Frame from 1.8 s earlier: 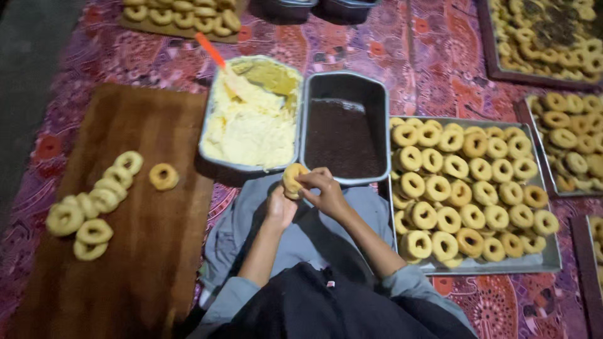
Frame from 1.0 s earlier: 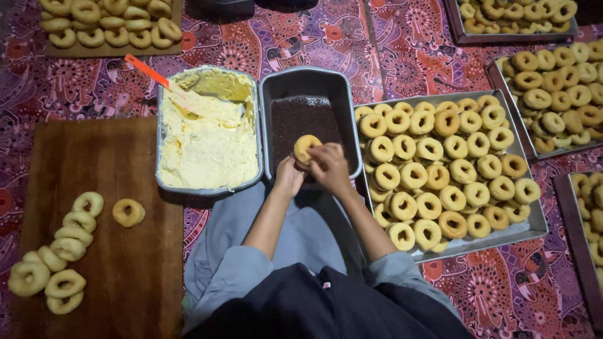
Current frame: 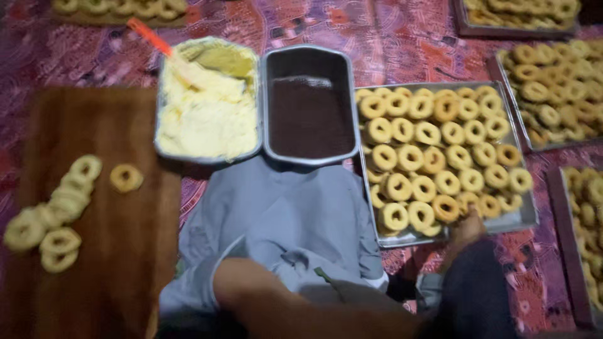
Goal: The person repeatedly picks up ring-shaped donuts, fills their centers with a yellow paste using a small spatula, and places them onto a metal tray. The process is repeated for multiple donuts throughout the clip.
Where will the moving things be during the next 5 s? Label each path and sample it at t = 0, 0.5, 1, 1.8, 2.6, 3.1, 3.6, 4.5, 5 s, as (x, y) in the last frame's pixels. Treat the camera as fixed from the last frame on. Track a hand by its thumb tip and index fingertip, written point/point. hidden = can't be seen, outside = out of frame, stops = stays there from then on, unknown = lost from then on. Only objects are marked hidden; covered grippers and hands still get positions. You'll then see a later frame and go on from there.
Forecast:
golden-brown ring donut: (125, 178) (125, 178) (125, 178) (208, 203) (203, 173) (199, 174) (220, 172) (294, 129) (332, 141)
pale ring donut: (86, 169) (86, 169) (99, 166) (200, 193) (209, 139) (196, 156) (214, 154) (320, 136) (335, 128)
left hand: (364, 260)/(376, 240) (204, 227)/(210, 221) (135, 172)/(128, 162) (187, 192)/(198, 183) (187, 178)/(200, 165) (184, 177)/(198, 163) (209, 172)/(219, 158) (292, 135)/(294, 137) (311, 132)/(312, 127)
right hand: (483, 200)/(474, 202) (455, 187)/(464, 181) (378, 162)/(382, 154) (213, 216)/(203, 195) (215, 158)/(212, 146) (216, 164)/(212, 156) (226, 173)/(223, 161) (330, 140)/(326, 133) (346, 136)/(341, 130)

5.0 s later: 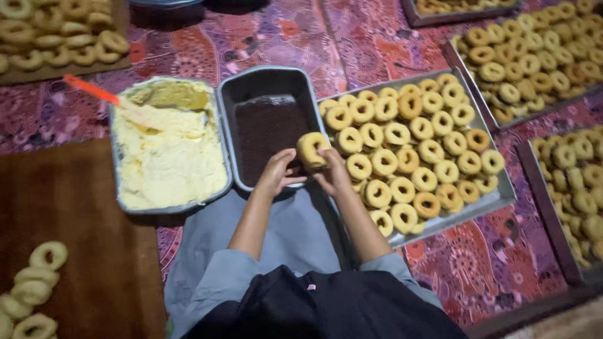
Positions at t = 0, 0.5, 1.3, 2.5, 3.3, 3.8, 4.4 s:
golden-brown ring donut: (312, 160) (486, 207) hidden hidden hidden hidden hidden
pale ring donut: (313, 148) (488, 199) hidden hidden (471, 191) stops
pale ring donut: (48, 256) (48, 256) (52, 247) (99, 307) stops
pale ring donut: (37, 278) (32, 275) (26, 270) (124, 271) (146, 218) (144, 204) (156, 223)
pale ring donut: (30, 292) (27, 288) (22, 283) (122, 281) (159, 259) (161, 234) (168, 228)
left hand: (289, 152)/(289, 147) (204, 209)/(221, 204) (82, 250)/(52, 250) (125, 265)/(123, 262) (154, 249)/(175, 235) (164, 231)/(171, 218) (164, 225)/(179, 208)
right hand: (325, 152)/(320, 145) (498, 197)/(495, 194) (426, 188)/(445, 182) (228, 239)/(221, 229) (185, 218)/(175, 216) (176, 211)/(167, 208) (196, 219)/(184, 215)

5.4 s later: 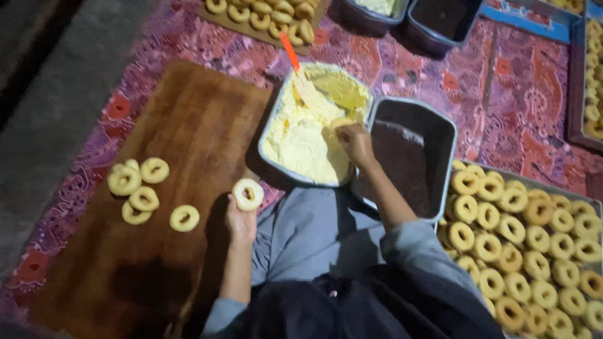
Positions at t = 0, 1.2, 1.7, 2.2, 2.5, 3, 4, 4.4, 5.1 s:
pale ring donut: (343, 128) (355, 125) (377, 141) (382, 216) (380, 228) (405, 187) (413, 177) (547, 286) outside
pale ring donut: (247, 194) (242, 219) (269, 209) (353, 210) (354, 221) (355, 200) (382, 186) (532, 290) hidden
left hand: (227, 198)/(242, 187) (223, 221)/(237, 211) (250, 206)/(265, 197) (338, 199)/(357, 194) (344, 210)/(361, 205) (345, 193)/(354, 190) (379, 176)/(388, 173) (384, 191)/(390, 190) (222, 222)/(226, 220)
right hand: (343, 136)/(339, 126) (355, 132)/(352, 125) (383, 143)/(376, 133) (385, 227)/(388, 209) (379, 236)/(380, 220) (398, 194)/(400, 187) (416, 181)/(432, 169) (543, 296)/(546, 289) outside

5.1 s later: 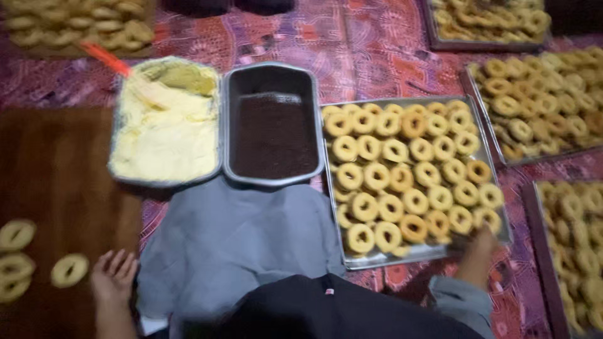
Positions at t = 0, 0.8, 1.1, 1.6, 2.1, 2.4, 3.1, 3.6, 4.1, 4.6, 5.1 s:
pale ring donut: (486, 221) hidden hidden (465, 228) stops
pale ring donut: outside outside (62, 228) (149, 201) (140, 189) (157, 171) (172, 171) (291, 157) (349, 133) (346, 140) (346, 140)
pale ring donut: (13, 267) (16, 255) (60, 236) (146, 208) (159, 198) (163, 197) (175, 192) (256, 157) (255, 154) (264, 155) (267, 145)
left hand: (101, 252)/(112, 247) (24, 243)/outside (69, 228)/(52, 231) (140, 201)/(142, 197) (147, 193)/(165, 183) (150, 198)/(165, 186) (166, 190)/(183, 180) (260, 161)/(258, 158) (245, 155)/(260, 151) (255, 156)/(267, 156) (169, 194)/(176, 189)
right hand: (489, 208)/(485, 210) (390, 190)/(402, 185) (307, 177)/(315, 166) (156, 208)/(156, 195) (163, 189)/(152, 182) (164, 185)/(158, 178) (181, 186)/(175, 178) (300, 158)/(295, 151) (360, 132)/(359, 128) (285, 154)/(277, 149) (280, 149)/(279, 141)

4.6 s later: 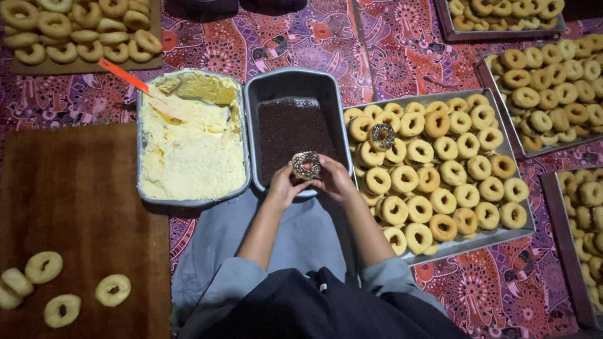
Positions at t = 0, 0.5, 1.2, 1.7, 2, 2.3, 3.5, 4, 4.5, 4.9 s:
pale ring donut: (113, 290) (113, 290) (113, 290) (64, 301) (149, 243) (188, 230) (203, 170) (189, 197) (209, 176) (282, 168)
pale ring donut: (307, 165) (309, 155) (386, 169) (379, 170) stops
pale ring donut: (62, 310) (62, 310) (62, 310) (46, 309) (152, 257) (178, 242) (195, 213) (200, 209) (197, 214) (248, 193)
left hand: (290, 164)/(301, 163) (210, 212)/(216, 205) (100, 295)/(100, 294) (87, 292)/(54, 317) (163, 257)/(145, 248) (181, 233)/(180, 226) (178, 215)/(195, 201) (186, 214)/(202, 198) (183, 218)/(198, 202) (236, 192)/(246, 183)
right hand: (324, 161)/(314, 156) (317, 155)/(314, 147) (378, 184)/(376, 175) (275, 200)/(271, 194) (217, 232)/(217, 213) (208, 227)/(207, 209) (217, 180)/(206, 173) (208, 208)/(200, 200) (220, 192)/(211, 185) (279, 181)/(279, 171)

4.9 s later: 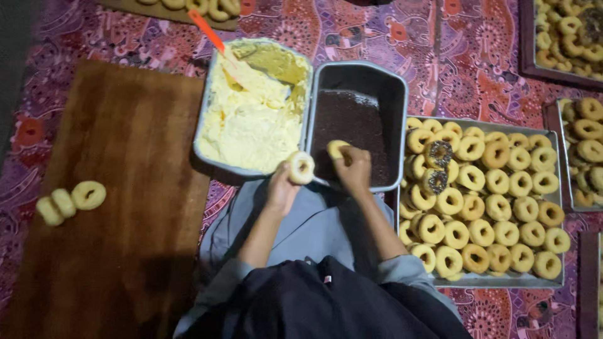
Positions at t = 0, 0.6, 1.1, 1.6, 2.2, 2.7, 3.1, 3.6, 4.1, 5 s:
pale ring donut: (339, 151) (378, 159) (431, 199) (435, 206) stops
pale ring donut: (301, 168) (336, 145) (369, 174) (407, 238) (431, 247) (428, 251) stops
pale ring donut: (64, 202) (64, 202) (64, 202) (64, 202) (64, 202) (64, 202) (64, 202) (73, 194) (200, 194) (222, 156)
pale ring donut: (50, 211) (50, 211) (50, 211) (50, 211) (50, 211) (50, 211) (50, 211) (64, 203) (185, 207) (217, 189)
left hand: (288, 163)/(297, 157) (332, 146)/(330, 148) (352, 173)/(363, 168) (387, 227)/(395, 234) (338, 226)/(338, 219) (289, 197)/(286, 181) (146, 191)/(118, 192) (101, 189)/(73, 192) (192, 203)/(186, 193) (201, 184)/(220, 176)
right hand: (332, 163)/(334, 153) (389, 170)/(391, 158) (455, 206)/(453, 199) (415, 241)/(412, 225) (445, 252)/(446, 240) (436, 243)/(437, 232) (424, 216)/(424, 207) (310, 182)/(308, 177) (227, 199)/(221, 184) (236, 173)/(229, 167)

